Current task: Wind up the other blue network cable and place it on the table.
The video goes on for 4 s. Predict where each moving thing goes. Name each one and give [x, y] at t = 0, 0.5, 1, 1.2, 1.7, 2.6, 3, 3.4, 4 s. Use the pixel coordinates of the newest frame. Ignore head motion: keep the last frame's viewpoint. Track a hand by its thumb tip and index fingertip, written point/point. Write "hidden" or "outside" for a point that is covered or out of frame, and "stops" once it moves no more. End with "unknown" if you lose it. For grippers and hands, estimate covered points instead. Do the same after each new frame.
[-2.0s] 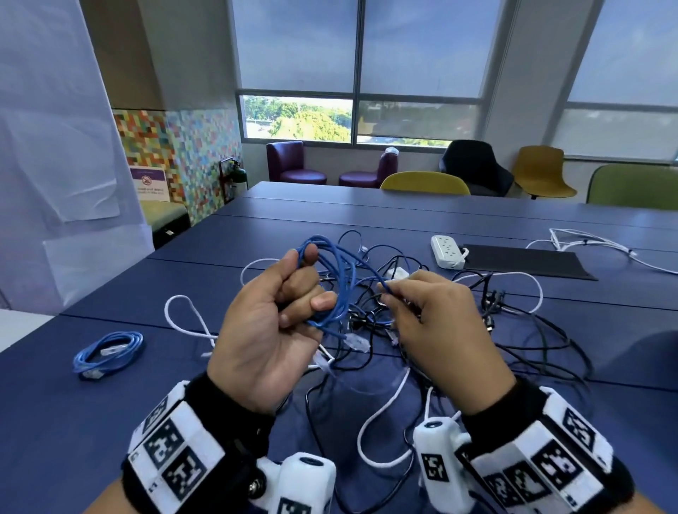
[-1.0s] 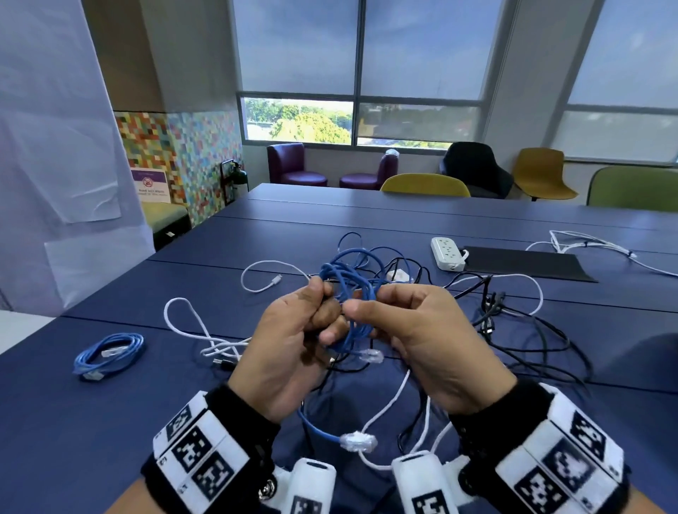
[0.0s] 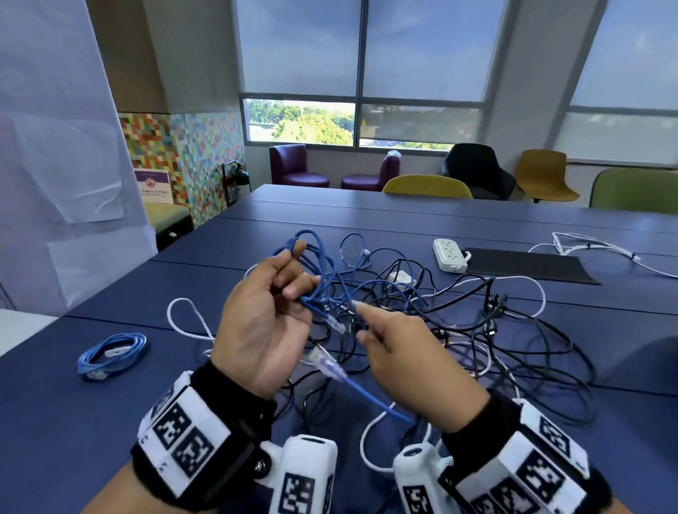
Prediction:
blue network cable: [321, 284] [335, 275] [324, 295] [318, 306] [350, 327] [352, 317] [355, 320] [354, 328] [338, 326]
left hand: [289, 250]/[305, 242] [356, 294]/[358, 297] [286, 257]/[332, 294] [274, 253]/[326, 290] [311, 262]/[353, 307] [340, 277]/[338, 296] [341, 279]/[343, 294] [341, 268]/[362, 285] [319, 284]/[321, 294]
right hand: [358, 327]/[337, 298] [337, 360]/[356, 340] [359, 311]/[339, 303] [362, 278]/[327, 296] [349, 312]/[342, 292] [365, 311]/[352, 276] [351, 327]/[360, 313] [348, 302]/[341, 273] [394, 261]/[361, 263]

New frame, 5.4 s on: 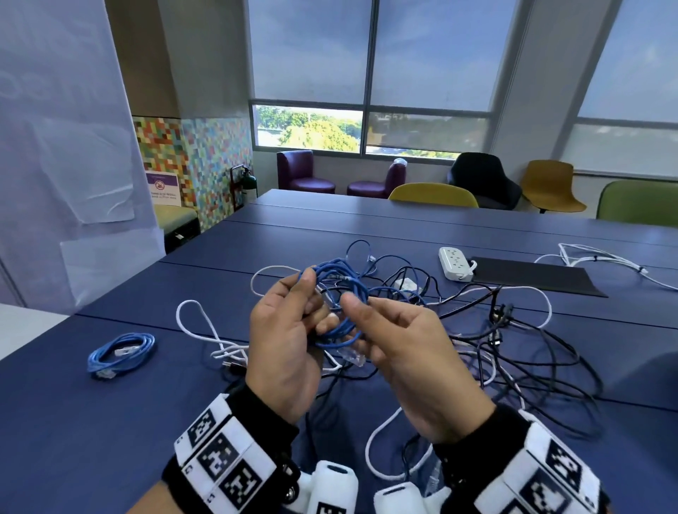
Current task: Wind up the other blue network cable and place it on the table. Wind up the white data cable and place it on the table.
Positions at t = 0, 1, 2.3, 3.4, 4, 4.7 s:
blue network cable: [339, 300] [357, 312] [82, 326] hidden [97, 325] [97, 325]
white data cable: [224, 348] [224, 348] [196, 361] [191, 286] [277, 198] [387, 283]
left hand: [311, 271]/[311, 286] [337, 296]/[354, 313] [87, 321]/[72, 314] [174, 247]/[177, 236] [283, 232]/[283, 242] [244, 245]/[265, 243]
right hand: [351, 299]/[334, 316] [369, 305]/[379, 268] [228, 357]/[259, 344] [256, 201]/[265, 213] [391, 116]/[391, 131] [497, 195]/[485, 204]

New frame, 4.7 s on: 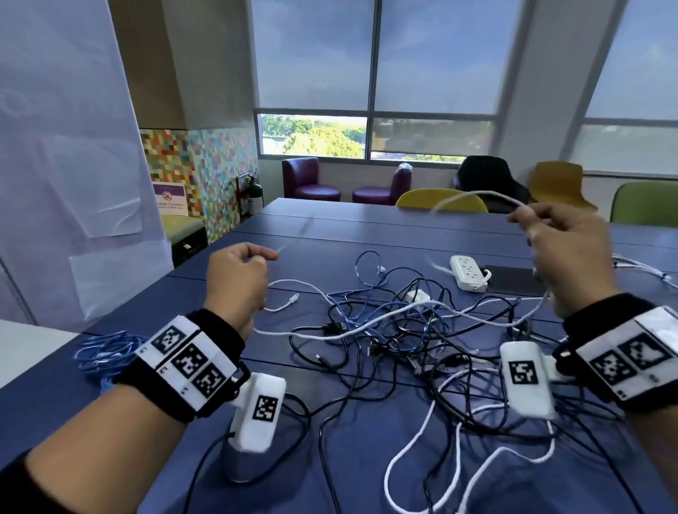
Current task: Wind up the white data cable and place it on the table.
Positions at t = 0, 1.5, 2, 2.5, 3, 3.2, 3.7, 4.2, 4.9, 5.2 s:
white data cable: [408, 307] [351, 242] [339, 278] [382, 313] [369, 314] [335, 301] [321, 301] [372, 275] [322, 273] [308, 278]
left hand: [253, 263]/[275, 260] [314, 207]/[345, 190] [336, 255]/[352, 225] [371, 296]/[367, 317] [354, 275]/[393, 288] [321, 245]/[355, 247] [307, 248]/[314, 226] [359, 276]/[380, 319] [292, 231]/[327, 222] [299, 237]/[310, 232]
right hand: [518, 206]/[505, 216] [392, 274]/[378, 265] [366, 303]/[345, 299] [407, 305]/[413, 319] [381, 288]/[379, 296] [368, 331]/[362, 309] [349, 348]/[362, 364] [379, 270]/[383, 266] [369, 305]/[356, 289] [355, 328]/[323, 301]

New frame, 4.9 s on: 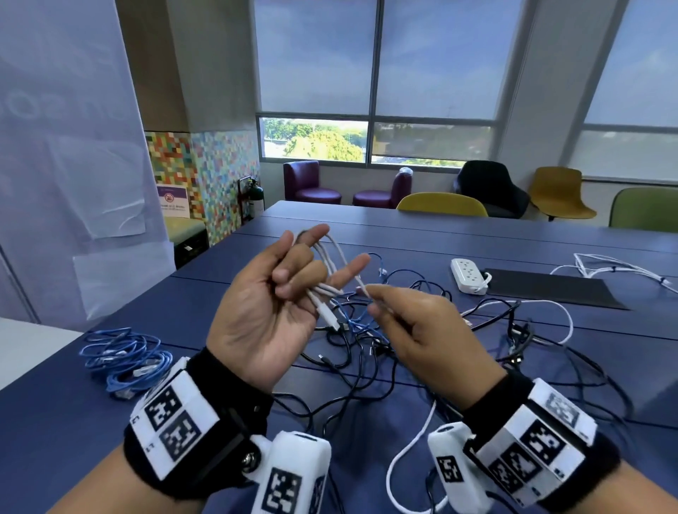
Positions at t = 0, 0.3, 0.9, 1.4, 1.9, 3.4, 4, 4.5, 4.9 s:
white data cable: [328, 273] [315, 278] [342, 278] [378, 309] [335, 277] [360, 286] [368, 292] [371, 293] [354, 284]
left hand: [299, 232]/[332, 224] [305, 238]/[316, 233] [360, 291]/[365, 266] [378, 310]/[379, 339] [306, 242]/[351, 243] [330, 271]/[353, 297] [344, 272]/[358, 302] [334, 295]/[350, 301] [329, 277]/[345, 305]
right hand: [373, 305]/[359, 289] [359, 327]/[327, 301] [380, 313]/[382, 316] [383, 306]/[387, 315] [397, 286]/[383, 282] [369, 312]/[356, 318] [361, 320]/[357, 335] [364, 320]/[362, 294] [368, 337]/[350, 320]

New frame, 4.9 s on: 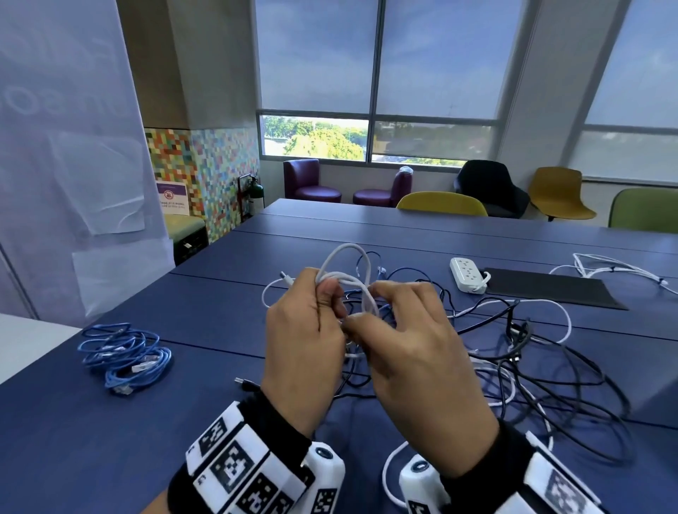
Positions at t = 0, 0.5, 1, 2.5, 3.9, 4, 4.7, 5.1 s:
white data cable: [353, 281] [347, 283] [332, 316] [363, 323] [364, 340] [365, 343] [362, 354] [363, 360]
left hand: [328, 274]/[344, 302] [318, 277]/[337, 296] [304, 278]/[313, 292] [362, 290]/[392, 325] [356, 292]/[366, 329] [359, 301]/[361, 332] [357, 307]/[355, 336] [350, 310]/[350, 346]
right hand: [367, 334]/[348, 317] [371, 326]/[365, 336] [382, 336]/[370, 341] [357, 305]/[355, 315] [370, 323]/[361, 304] [371, 324]/[370, 290] [359, 329]/[354, 339] [379, 361]/[362, 360]

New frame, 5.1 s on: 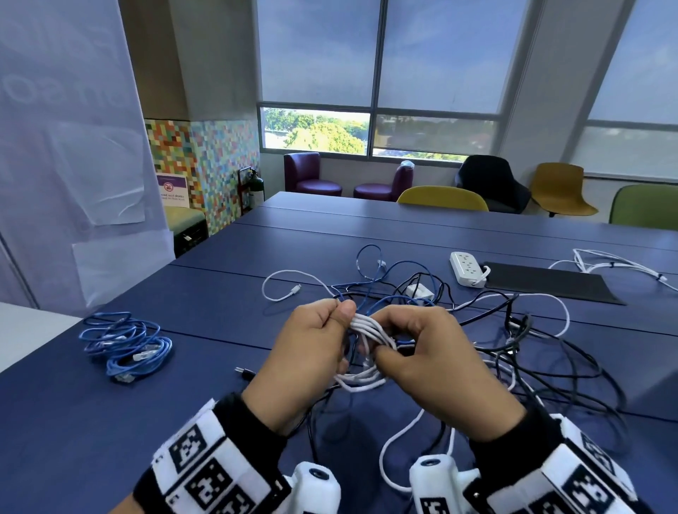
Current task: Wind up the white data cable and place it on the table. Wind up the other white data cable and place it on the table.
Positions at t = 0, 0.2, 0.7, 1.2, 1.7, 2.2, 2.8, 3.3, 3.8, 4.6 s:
white data cable: [363, 350] [360, 351] [358, 341] [324, 306] [256, 291] [175, 300] [183, 292] [186, 315] [173, 313] [177, 310]
left hand: [351, 300]/[350, 335] [350, 299]/[355, 330] [336, 299]/[350, 323] [295, 290]/[305, 295] [231, 276]/[241, 270] [160, 295]/[155, 299] [175, 296]/[171, 293] [168, 296]/[172, 295] [138, 305]/[146, 302] [153, 282]/[129, 287]
right hand: [379, 351]/[362, 349] [355, 361]/[362, 338] [339, 351]/[350, 316] [330, 327]/[357, 341] [296, 284]/[308, 290] [212, 284]/[214, 295] [231, 298]/[232, 304] [295, 280]/[303, 279] [312, 293]/[311, 299] [317, 281]/[309, 287]

